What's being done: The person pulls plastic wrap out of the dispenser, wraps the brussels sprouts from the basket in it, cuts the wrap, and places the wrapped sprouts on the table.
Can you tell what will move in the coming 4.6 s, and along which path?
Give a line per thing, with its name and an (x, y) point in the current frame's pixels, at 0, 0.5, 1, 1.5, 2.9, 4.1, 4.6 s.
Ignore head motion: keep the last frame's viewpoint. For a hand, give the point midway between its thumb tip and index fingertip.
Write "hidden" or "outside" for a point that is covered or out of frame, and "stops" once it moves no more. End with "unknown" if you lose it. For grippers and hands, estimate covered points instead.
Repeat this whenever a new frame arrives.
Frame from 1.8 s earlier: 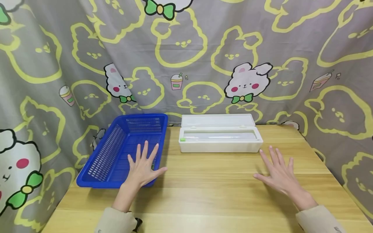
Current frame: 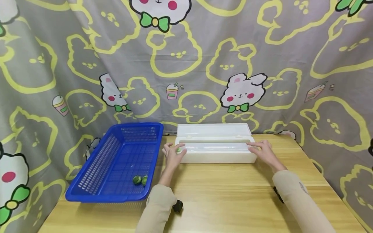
clear plastic wrap: (216, 147) (215, 147) (217, 146) (216, 145) (217, 141) (218, 138) (219, 136)
left hand: (186, 148) (186, 148) (188, 146) (185, 142) (184, 135) (183, 128) (183, 125)
right hand: (250, 146) (244, 145) (246, 142) (247, 140) (251, 133) (256, 127) (259, 124)

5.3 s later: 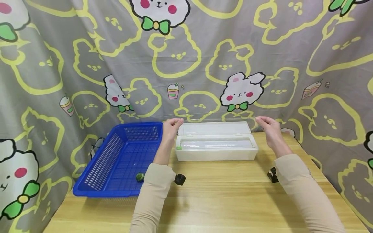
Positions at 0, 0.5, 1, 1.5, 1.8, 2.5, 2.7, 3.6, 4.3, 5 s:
clear plastic wrap: (219, 131) (218, 129) (219, 128) (219, 127) (219, 125) (220, 123) (221, 123) (222, 123) (223, 129) (225, 151)
left hand: (182, 120) (182, 117) (181, 114) (181, 111) (180, 109) (180, 106) (180, 105) (180, 107) (179, 118) (182, 168)
right hand: (258, 118) (260, 114) (262, 111) (264, 108) (265, 106) (269, 101) (271, 100) (276, 102) (283, 110) (290, 157)

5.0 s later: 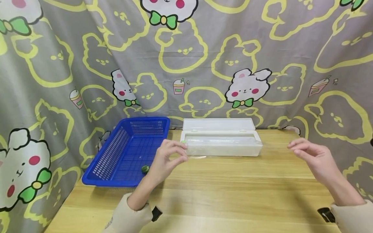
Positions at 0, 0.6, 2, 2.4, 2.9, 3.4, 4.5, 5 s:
clear plastic wrap: (230, 146) (227, 171) (226, 176) (226, 176) (225, 177) (225, 177) (223, 179) (223, 180)
left hand: (187, 160) (187, 199) (196, 193) (197, 194) (197, 196) (195, 194) (183, 202) (187, 200)
right hand: (295, 153) (282, 203) (262, 205) (262, 206) (262, 206) (262, 206) (266, 205) (266, 205)

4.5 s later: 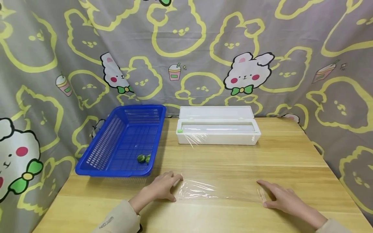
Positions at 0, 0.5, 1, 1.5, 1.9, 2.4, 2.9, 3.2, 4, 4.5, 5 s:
green brussels sprout: (141, 159) (141, 159) (141, 159) (141, 159) (141, 159) (141, 159) (141, 159) (141, 158) (142, 146) (146, 140) (162, 144)
left hand: (179, 192) (183, 191) (181, 191) (177, 184) (148, 154) (144, 154) (144, 157) (144, 159) (145, 148) (147, 142) (163, 146)

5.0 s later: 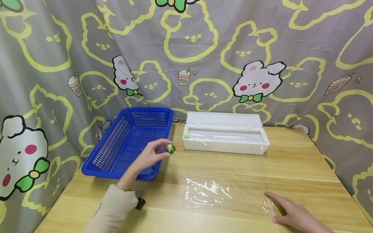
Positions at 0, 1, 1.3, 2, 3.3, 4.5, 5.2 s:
green brussels sprout: (170, 149) (212, 185) (216, 191) (216, 191) (222, 190) (218, 188) (218, 188)
left hand: (171, 150) (216, 189) (219, 196) (220, 197) (224, 194) (214, 192) (194, 197)

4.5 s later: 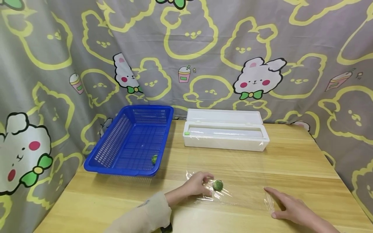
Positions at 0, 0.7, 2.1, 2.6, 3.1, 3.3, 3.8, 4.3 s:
clear plastic wrap: (226, 177) (228, 176) (226, 174) (225, 170) (226, 168) stops
left hand: (214, 189) (194, 193) (188, 202) (186, 186) (187, 179) stops
right hand: (270, 203) (272, 202) (270, 211) (270, 196) (267, 189) (265, 188) stops

